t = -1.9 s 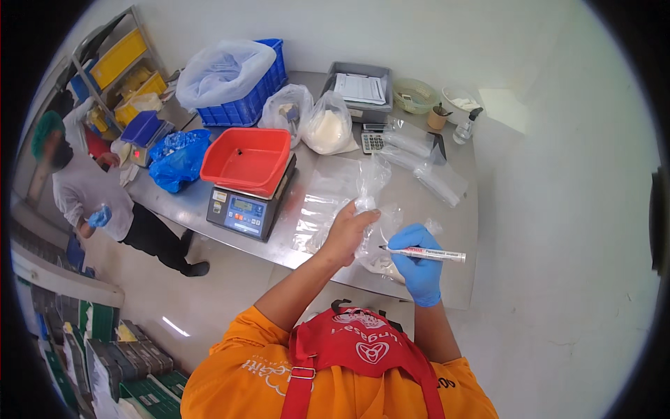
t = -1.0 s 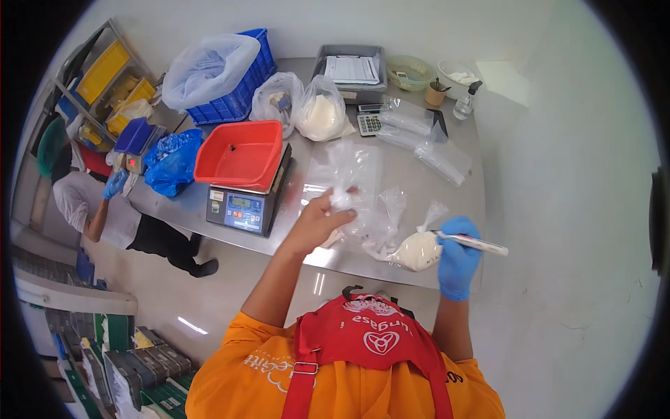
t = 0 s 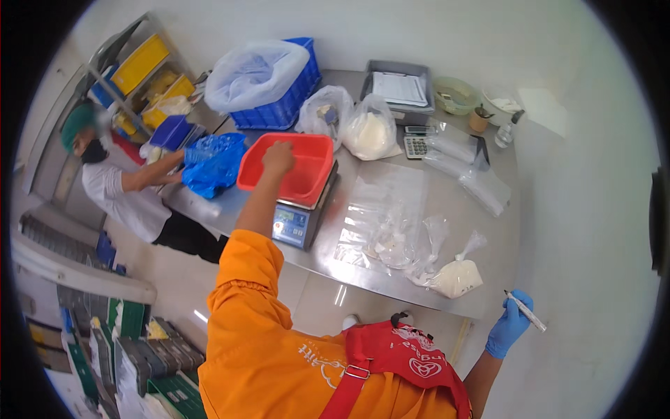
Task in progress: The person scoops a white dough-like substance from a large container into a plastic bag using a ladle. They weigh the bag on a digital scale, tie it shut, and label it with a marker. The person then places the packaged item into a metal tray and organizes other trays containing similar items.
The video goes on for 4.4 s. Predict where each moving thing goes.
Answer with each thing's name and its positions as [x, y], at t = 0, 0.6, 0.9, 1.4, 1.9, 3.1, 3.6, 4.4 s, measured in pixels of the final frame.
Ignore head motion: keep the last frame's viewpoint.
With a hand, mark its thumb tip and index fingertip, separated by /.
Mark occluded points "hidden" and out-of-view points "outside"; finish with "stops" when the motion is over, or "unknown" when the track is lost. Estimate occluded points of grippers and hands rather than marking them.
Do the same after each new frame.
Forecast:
white marker pen: [526, 310] [499, 328] [480, 327] [425, 273] [391, 251] hidden hidden hidden
black marker cap: hidden hidden hidden [348, 210] [347, 240] hidden hidden hidden
clear plastic bag of small packets: [393, 241] [393, 241] [393, 241] [393, 241] [393, 241] [421, 253] [414, 270] [411, 282]
left hand: [289, 153]/[288, 148] [278, 151]/[276, 152] [283, 158]/[280, 158] [345, 201]/[352, 201] [350, 233]/[355, 233] [422, 242]/[399, 210] [423, 248]/[419, 239] [323, 319]/[317, 313]
right hand: [510, 301]/[515, 296] [484, 315]/[489, 310] [464, 315]/[470, 309] [412, 270]/[416, 258] [370, 248]/[371, 241] [436, 259]/[457, 236] [411, 245]/[423, 226] [424, 247]/[418, 231]

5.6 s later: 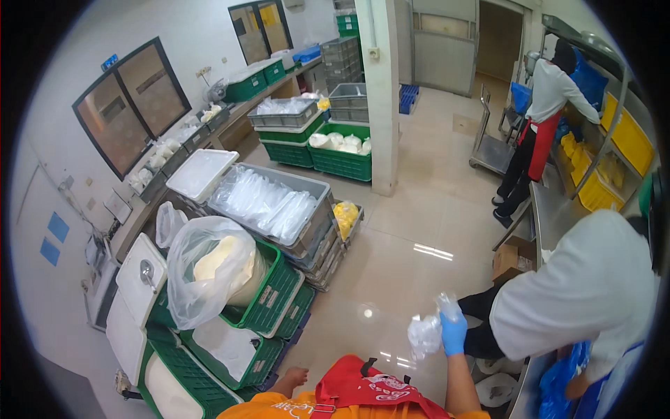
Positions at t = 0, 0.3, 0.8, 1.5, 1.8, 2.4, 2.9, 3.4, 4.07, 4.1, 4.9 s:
clear plastic bag of small packets: [425, 334] [437, 299] [468, 231] [486, 171] [478, 145] [464, 109] [438, 94] [415, 82] [346, 25] [344, 25] [327, 47]
knotted bag of white powder: hidden hidden hidden hidden hidden hidden hidden hidden [353, 31] [351, 30] [336, 45]
left hand: [310, 370]/[309, 372] [342, 315]/[340, 320] [372, 215]/[367, 219] [419, 159]/[416, 162] [430, 126]/[428, 130] [418, 109]/[418, 113] [404, 95]/[403, 97] [393, 101]/[394, 104] [353, 89]/[355, 90] [350, 89]/[351, 89] [324, 48]/[321, 50]
right hand: [443, 315]/[447, 306] [451, 282]/[453, 279] [474, 260]/[478, 266] [497, 158]/[500, 162] [492, 157]/[496, 163] [466, 99]/[468, 101] [450, 92]/[453, 95] [411, 76]/[413, 78] [351, 21]/[350, 21] [347, 21]/[346, 21] [342, 45]/[342, 47]

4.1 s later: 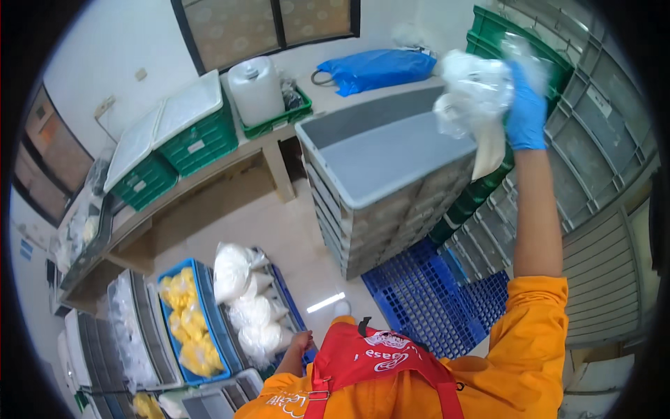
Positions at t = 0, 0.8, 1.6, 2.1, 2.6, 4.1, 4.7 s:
clear plastic bag of small packets: [471, 89] [345, 143] [397, 319] [382, 326] [393, 297] hidden hidden
knotted bag of white powder: [488, 149] [387, 150] [437, 312] [410, 314] [431, 270] hidden hidden
gray plastic tray: [385, 145] [395, 141] [441, 288] [403, 308] [406, 296] hidden [397, 275]
gray plastic tray: hidden hidden [400, 180] [400, 180] [400, 180] [426, 264] [414, 307]
left hand: [312, 332]/[313, 337] [318, 153]/[313, 148] [367, 328]/[359, 309] [355, 345]/[347, 333] [357, 321]/[352, 321] [353, 350]/[350, 343] [365, 355]/[365, 351]
right hand: [512, 75]/[507, 68] [411, 169]/[410, 170] [451, 342]/[452, 332] [410, 343]/[410, 337] [419, 366]/[425, 362] [438, 302]/[435, 300] [425, 342]/[427, 339]

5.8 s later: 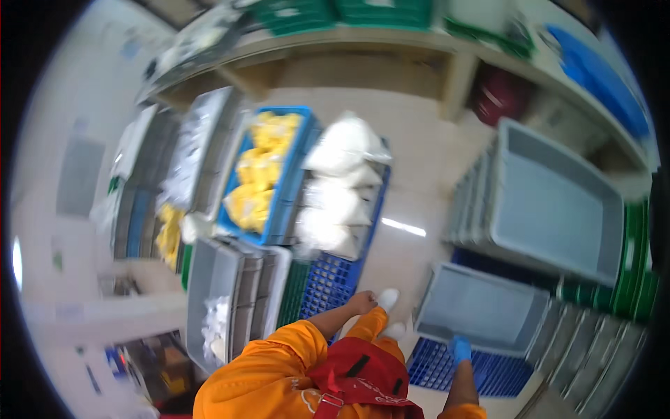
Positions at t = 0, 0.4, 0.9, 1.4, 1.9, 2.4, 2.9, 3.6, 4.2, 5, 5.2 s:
gray plastic tray: [484, 309] [457, 302] stops
left hand: [377, 304]/[375, 300] [307, 264]/[310, 269] [346, 260]/[346, 264] [363, 130]/[366, 134] [355, 171]/[350, 169] [306, 92]/[307, 100] [263, 79]/[264, 83] [235, 112]/[239, 117] [246, 109]/[248, 113] [181, 129]/[177, 140] [171, 126]/[172, 137]
right hand: [455, 339]/[454, 338] [443, 263]/[440, 266] [432, 108]/[430, 107] outside outside outside outside [188, 42]/[183, 45] [191, 90]/[191, 91] [160, 111]/[164, 113] [164, 106]/[165, 107]

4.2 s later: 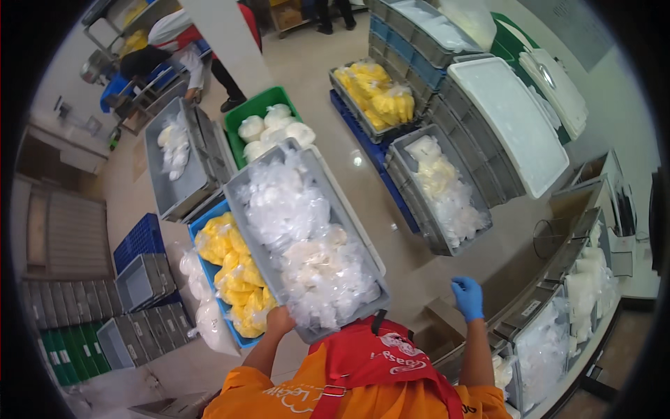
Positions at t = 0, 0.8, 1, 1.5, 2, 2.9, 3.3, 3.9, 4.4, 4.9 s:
white plastic crate lid: [509, 123] [521, 118] [528, 127] [459, 163] [427, 165] [390, 149] [437, 180] [464, 176] [470, 156] [436, 140]
left hand: [294, 317]/[291, 313] [355, 234]/[338, 216] [439, 204]/[425, 191] [415, 202]/[410, 196] [388, 189]/[379, 179] [333, 198]/[323, 192] [376, 219]/[375, 213] [415, 198]/[414, 193] [439, 199]/[439, 196] [418, 189]/[414, 183]
right hand: [455, 285]/[456, 282] [529, 192]/[526, 193] [526, 206]/[527, 204] [492, 232]/[485, 226] [458, 212]/[455, 214] [455, 168]/[450, 167] [484, 196]/[477, 196] [495, 199]/[486, 195] [477, 183]/[468, 185] [498, 153]/[491, 146]

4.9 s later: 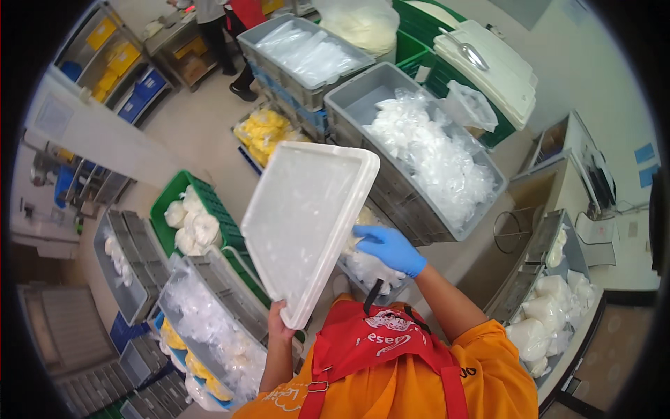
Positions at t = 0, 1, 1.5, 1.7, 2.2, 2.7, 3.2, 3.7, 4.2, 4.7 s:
white plastic crate lid: [307, 225] [355, 165] [370, 152] [387, 148] [428, 125] [434, 111] [434, 111] [434, 111] [414, 153] [400, 162]
brown paper sack with plastic liner: [470, 108] [464, 119] [466, 122] [466, 116] [456, 119] [463, 122] [464, 114] [443, 143] [460, 111] [456, 143]
left hand: [284, 301]/[288, 286] [384, 234]/[364, 225] [390, 218]/[363, 209] [400, 217]/[377, 206] [449, 138]/[435, 119] [473, 138]/[463, 128] [479, 127]/[468, 118] [494, 143]/[486, 136] [461, 225]/[455, 241] [451, 241]/[443, 256]
right hand: [364, 245]/[359, 230] [458, 125]/[459, 122] [459, 167]/[459, 168] [473, 143]/[470, 145] [447, 118]/[445, 111] [471, 149]/[467, 150] [455, 139]/[447, 135] [444, 149]/[444, 149] [457, 104]/[453, 101] [459, 170]/[451, 166]

